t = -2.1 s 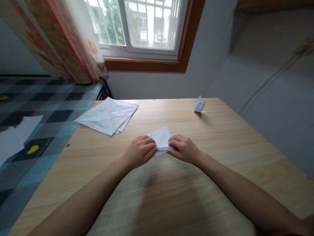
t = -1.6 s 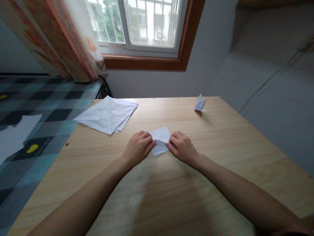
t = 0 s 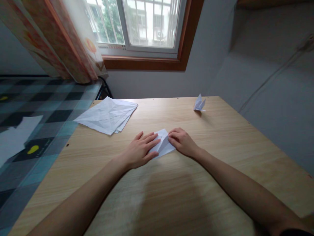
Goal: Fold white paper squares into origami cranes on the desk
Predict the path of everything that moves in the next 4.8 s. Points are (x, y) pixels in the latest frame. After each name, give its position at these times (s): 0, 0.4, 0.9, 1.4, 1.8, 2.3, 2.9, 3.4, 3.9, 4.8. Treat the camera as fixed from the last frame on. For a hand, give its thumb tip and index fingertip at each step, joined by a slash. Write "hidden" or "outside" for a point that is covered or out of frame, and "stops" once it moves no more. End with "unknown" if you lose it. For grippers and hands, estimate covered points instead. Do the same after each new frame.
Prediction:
white paper being folded into a crane: (162, 142) (160, 143) (162, 143) (164, 143) (163, 144) (162, 144) (160, 143) (161, 139) (161, 140) (159, 136)
left hand: (157, 153)/(160, 141) (156, 153)/(160, 142) (157, 155)/(161, 141) (157, 156)/(163, 144) (160, 162)/(162, 140) (160, 159)/(161, 136) (156, 146)/(153, 138) (156, 150)/(154, 138) (157, 148)/(156, 144) (157, 146)/(152, 146)
right hand: (169, 138)/(167, 141) (165, 148)/(161, 151) (173, 140)/(167, 136) (170, 139)/(171, 130) (171, 140)/(168, 132) (169, 140)/(168, 133) (169, 143)/(166, 143) (173, 143)/(165, 132) (166, 145)/(164, 139) (167, 144)/(168, 148)

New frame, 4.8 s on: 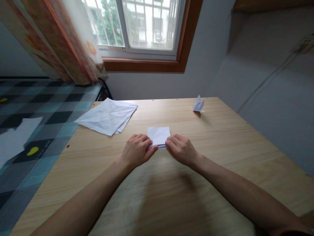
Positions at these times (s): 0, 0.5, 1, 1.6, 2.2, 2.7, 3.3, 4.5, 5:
white paper being folded into a crane: (159, 137) (159, 137) (160, 137) (158, 135) (158, 138) (157, 136) (158, 138) (164, 143) (165, 144)
left hand: (157, 146)/(151, 146) (152, 144)/(150, 147) (160, 151)/(154, 153) (156, 150)/(159, 146) (152, 143)/(150, 143) (152, 141)/(152, 131) (150, 140)/(150, 139) (158, 155)/(160, 146) (158, 156)/(160, 147)
right hand: (167, 144)/(168, 149) (166, 149)/(168, 152) (158, 154)/(154, 145) (161, 150)/(157, 146) (163, 148)/(166, 149) (166, 146)/(159, 146) (162, 153)/(156, 147) (168, 140)/(162, 135) (169, 139)/(169, 127)

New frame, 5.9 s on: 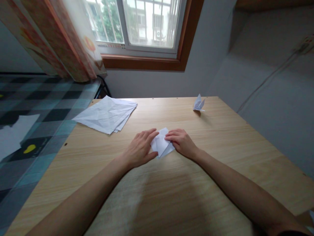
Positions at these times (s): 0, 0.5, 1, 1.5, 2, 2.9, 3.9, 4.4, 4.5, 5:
white paper being folded into a crane: (162, 142) (161, 143) (165, 142) (154, 137) (159, 139) (160, 139) (159, 139) (157, 140) (157, 139) (160, 142)
left hand: (156, 152)/(159, 137) (161, 159)/(159, 143) (159, 158)/(161, 146) (156, 149)/(156, 133) (155, 139)/(150, 134) (158, 149)/(159, 140) (153, 142)/(150, 142) (153, 146)/(155, 142) (154, 146)/(156, 140) (151, 147)/(159, 140)
right hand: (172, 140)/(164, 141) (164, 146)/(162, 133) (171, 135)/(171, 125) (162, 143)/(160, 133) (165, 143)/(162, 139) (164, 148)/(161, 138) (167, 147)/(165, 146) (162, 161)/(160, 152) (165, 158)/(159, 152) (171, 142)/(165, 136)

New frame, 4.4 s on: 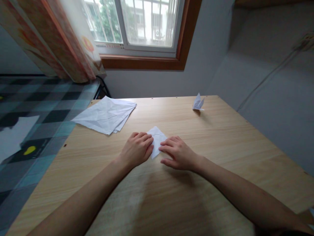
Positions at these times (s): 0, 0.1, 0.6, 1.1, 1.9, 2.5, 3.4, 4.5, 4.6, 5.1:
left hand: (153, 146)/(155, 142) (153, 146)/(156, 140) (151, 147)/(158, 140) (153, 149)/(158, 139) (155, 152)/(161, 141) (156, 157)/(160, 141) (152, 148)/(157, 140) (151, 144)/(149, 147) (152, 145)/(150, 148) (147, 144)/(155, 144)
right hand: (161, 161)/(159, 152) (164, 158)/(159, 152) (171, 141)/(164, 136) (172, 141)/(164, 137) (165, 141)/(165, 139) (170, 144)/(163, 145) (166, 154)/(168, 151) (158, 159)/(156, 151) (156, 159)/(152, 148) (159, 154)/(158, 149)

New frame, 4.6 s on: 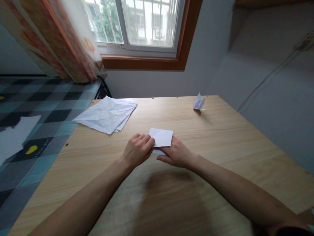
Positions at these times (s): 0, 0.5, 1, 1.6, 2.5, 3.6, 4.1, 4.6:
left hand: (153, 144)/(150, 147) (148, 144)/(156, 144) (149, 148)/(154, 142) (152, 145)/(154, 141) (147, 133)/(147, 132) (153, 150)/(161, 144) (158, 153)/(162, 144) (158, 153)/(163, 148)
right hand: (157, 158)/(153, 148) (160, 154)/(158, 149) (166, 145)/(167, 148) (165, 148)/(163, 146) (162, 162)/(155, 156) (170, 145)/(172, 148) (166, 141)/(159, 134) (167, 143)/(166, 128)

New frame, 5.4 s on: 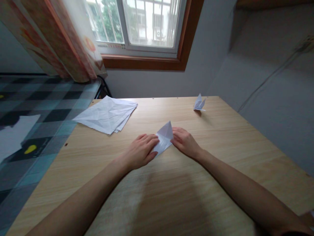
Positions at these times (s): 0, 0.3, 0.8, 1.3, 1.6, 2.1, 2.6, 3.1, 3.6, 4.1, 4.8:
white paper being folded into a crane: (164, 138) (160, 143) (162, 143) (163, 144) (164, 147) (163, 148) (163, 145) (164, 145) (164, 142) (164, 142) (161, 145)
left hand: (155, 152)/(161, 143) (152, 150)/(160, 140) (158, 157)/(161, 143) (160, 167)/(161, 144) (158, 154)/(159, 146) (155, 145)/(156, 147) (155, 143)/(157, 142) (158, 147)/(156, 141) (158, 147)/(156, 135) (156, 141)/(157, 144) (153, 146)/(157, 147)
right hand: (171, 140)/(166, 136) (168, 148)/(162, 142) (168, 147)/(165, 133) (170, 146)/(168, 142) (171, 148)/(168, 144) (169, 148)/(168, 147) (166, 139)/(168, 134) (171, 135)/(173, 131) (169, 142)/(167, 133) (169, 138)/(169, 129) (170, 139)/(167, 136)

